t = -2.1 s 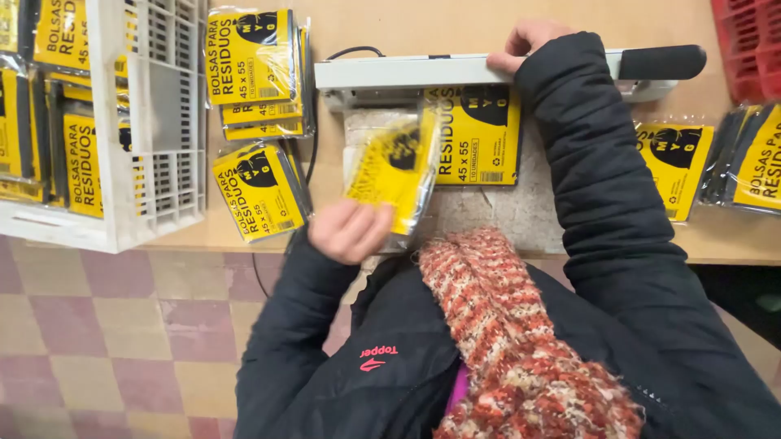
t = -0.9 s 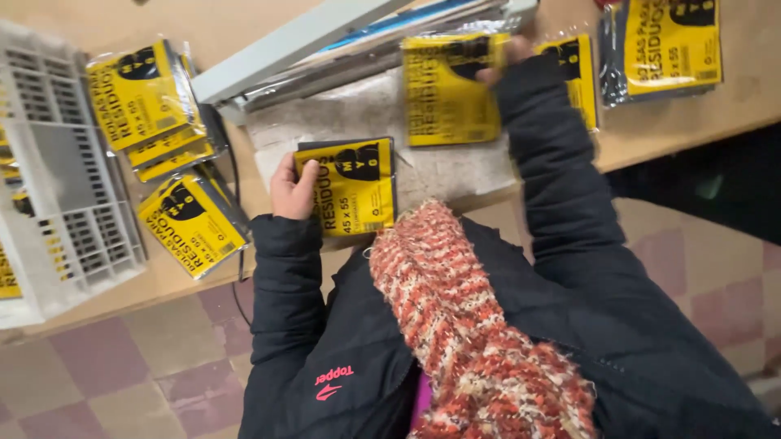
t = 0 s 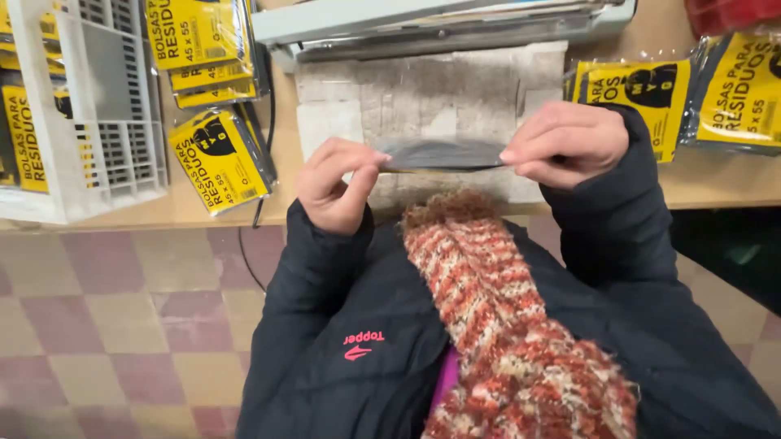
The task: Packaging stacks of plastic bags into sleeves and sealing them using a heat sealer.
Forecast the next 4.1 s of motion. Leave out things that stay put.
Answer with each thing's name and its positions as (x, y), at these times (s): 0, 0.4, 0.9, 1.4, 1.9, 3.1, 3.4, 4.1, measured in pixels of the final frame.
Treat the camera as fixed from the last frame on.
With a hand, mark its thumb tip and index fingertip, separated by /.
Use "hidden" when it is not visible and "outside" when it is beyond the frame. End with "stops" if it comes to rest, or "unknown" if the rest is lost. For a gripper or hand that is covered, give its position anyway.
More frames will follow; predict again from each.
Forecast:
grey heat sealer with black handle: (445, 18) (445, 18) (445, 18) (441, 33) (455, 23) (482, 13) stops
yellow pack of trash bags: (444, 156) (412, 115) (418, 114) (425, 105) (442, 96) (442, 96) (435, 89) (636, 104)
yellow pack of trash bags: (195, 22) (195, 22) (195, 22) (195, 22) (188, 26) (392, 164) (398, 167) (400, 164)
left hand: (371, 164)/(376, 159) (366, 83)/(351, 76) (371, 78)/(357, 82) (371, 71)/(357, 85) (230, 70)/(217, 33) (373, 147)/(337, 122) (363, 141)/(349, 137) (360, 128)/(354, 129)
right hand: (515, 164)/(514, 156) (446, 48)/(453, 47) (446, 33)/(461, 38) (439, 17)/(460, 6) (460, 11)/outside (494, 53)/(493, 47) (461, 78)/(478, 56) (525, 115)/(547, 83)

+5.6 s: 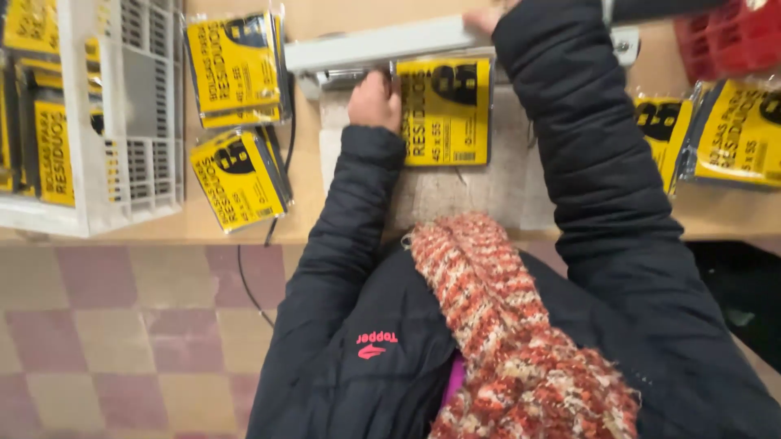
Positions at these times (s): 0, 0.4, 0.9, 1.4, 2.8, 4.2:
grey heat sealer with black handle: (470, 37) (474, 38) (477, 26) (486, 36) (468, 31) (468, 31)
yellow pack of trash bags: (444, 111) (449, 105) (449, 105) (449, 105) (607, 135) (645, 114)
yellow pack of trash bags: (236, 65) (236, 65) (225, 35) (241, 38) (391, 173) (444, 106)
left hand: (398, 82)/(387, 87) (363, 73)/(352, 90) (253, 87)/(251, 56) (253, 66)/(255, 59) (365, 119)/(350, 126) (393, 72)/(381, 78)
right hand: (471, 28)/(496, 15) (476, 30)/(497, 20) (477, 23)/(499, 14) (482, 23)/(502, 18) (641, 125)/(663, 119) (490, 42)/(496, 42)

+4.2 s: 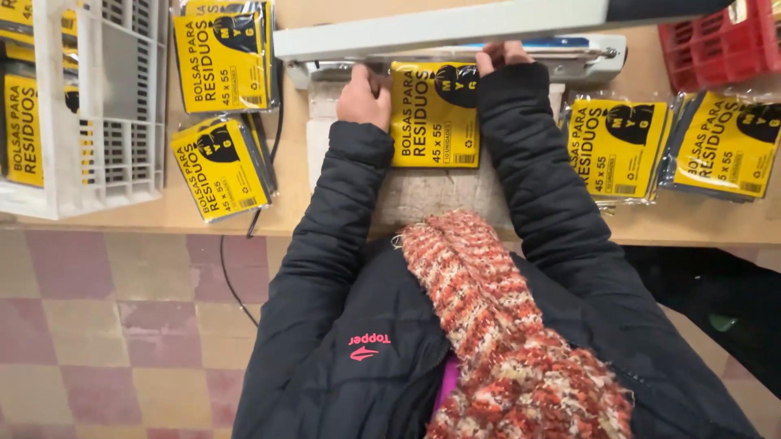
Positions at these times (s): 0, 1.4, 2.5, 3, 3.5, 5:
grey heat sealer with black handle: (458, 30) (472, 33) (456, 26) outside stops
yellow pack of trash bags: (436, 115) (449, 94) (437, 95) (468, 94) (564, 117) (563, 130)
left hand: (386, 80)/(374, 85) (429, 104)/(390, 76) (392, 94)/(385, 98) (425, 117)/(416, 110) (530, 136)/(526, 89) (527, 126)/(533, 100)
right hand: (481, 53)/(487, 53) (468, 26)/(491, 23) outside/(503, 4) (486, 101)/(505, 88) (571, 133)/(598, 126) (555, 145)/(557, 118)

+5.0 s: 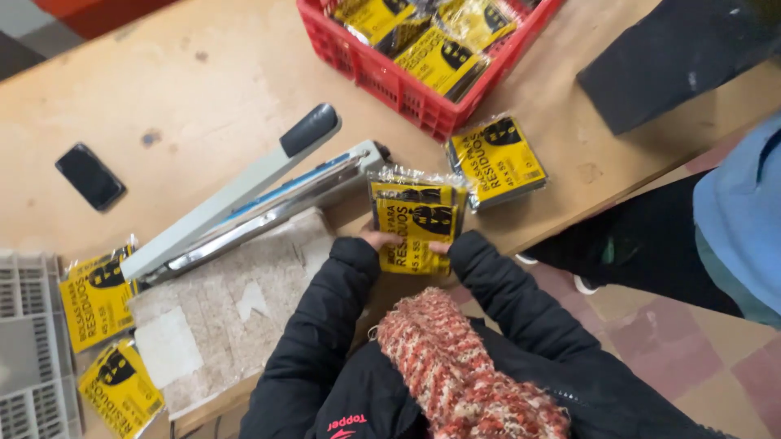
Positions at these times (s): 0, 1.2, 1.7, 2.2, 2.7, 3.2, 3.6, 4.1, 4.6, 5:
stack of yellow trash bag packs: (417, 222) (419, 195) (525, 121) (513, 109) (517, 173) stops
yellow pack of trash bags: (98, 302) (98, 302) (98, 302) (98, 302) (98, 302) (98, 302) (98, 302) (190, 259) (289, 293) (328, 243)
worn whitish cardboard pad: (232, 311) (232, 311) (232, 311) (232, 311) (190, 278) (231, 303) (292, 284) (316, 286) stops
left hand: (400, 238)/(398, 218) (426, 230)/(431, 198) (511, 131)/(504, 142) (505, 137)/(494, 145) (277, 244)/(271, 233) (274, 291)/(223, 297) (272, 275)/(273, 273) (192, 261)/(181, 266) (294, 289)/(282, 275) (308, 237)/(301, 232)
right hand: (429, 242)/(424, 221) (447, 229)/(449, 209) (549, 127)/(545, 112) (537, 125)/(535, 110) (555, 135)/(559, 115) (296, 220)/(287, 217) (344, 275)/(319, 257) (357, 266)/(335, 247) (344, 248)/(333, 224) (357, 189)/(359, 191)

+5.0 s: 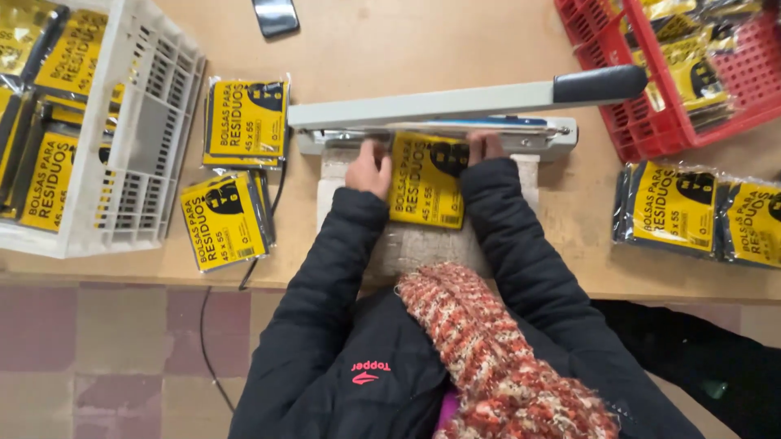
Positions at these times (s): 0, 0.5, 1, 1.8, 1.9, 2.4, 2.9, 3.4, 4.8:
grey heat sealer with black handle: (445, 112) (455, 124) (447, 124) (456, 124) (456, 126) (457, 124) (457, 119) (457, 119) (462, 137)
yellow pack of trash bags: (430, 178) (430, 178) (432, 175) (432, 175) (432, 175) (432, 175) (434, 168) (604, 223) hidden
yellow pack of trash bags: (248, 118) (248, 118) (248, 118) (246, 110) (244, 108) (333, 187) (367, 224) (429, 223) (438, 192)
left hand: (390, 158)/(385, 149) (389, 154)/(382, 150) (265, 116)/(251, 127) (237, 112)/(222, 112) (227, 104)/(206, 100) (306, 188)/(300, 166) (326, 193)/(334, 192) (376, 197)/(380, 195) (395, 160)/(387, 162)
right hand: (473, 138)/(472, 141) (459, 108)/(484, 101) (457, 116)/(477, 108) (464, 117)/(482, 111) (465, 117)/(482, 112) (466, 119)/(482, 115) (452, 168)/(482, 153) (631, 227)/(638, 208) (462, 126)/(482, 124)

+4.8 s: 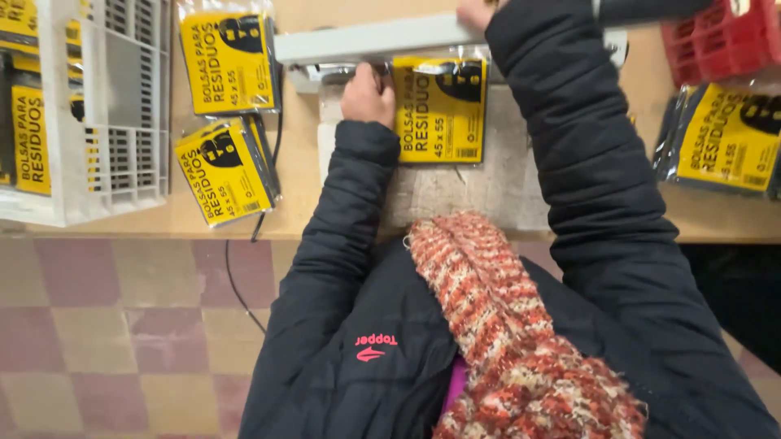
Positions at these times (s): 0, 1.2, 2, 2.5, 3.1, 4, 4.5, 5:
grey heat sealer with black handle: (464, 33) (459, 33) (482, 49) (482, 49) (482, 49) (441, 36) (426, 31) (444, 13)
yellow pack of trash bags: (439, 110) (443, 105) (443, 105) (553, 110) (604, 132) stops
yellow pack of trash bags: (228, 61) (208, 50) (339, 164) (399, 155) (432, 161) (419, 103) stops
yellow pack of trash bags: hidden hidden (232, 55) (232, 55) (232, 55) (232, 55) (186, 40) (210, 33)
left hand: (386, 74)/(377, 77) (155, 29)/(148, 35) (279, 158)/(276, 154) (345, 159)/(343, 151) (370, 141)/(367, 138) (371, 78)/(364, 80) (205, 40)/(186, 45) (187, 39)/(161, 38)
right hand: (465, 17)/(490, 12) (467, 20)/(492, 13) (476, 83)/(489, 76) (590, 100)/(614, 72) (540, 131)/(569, 97) unknown

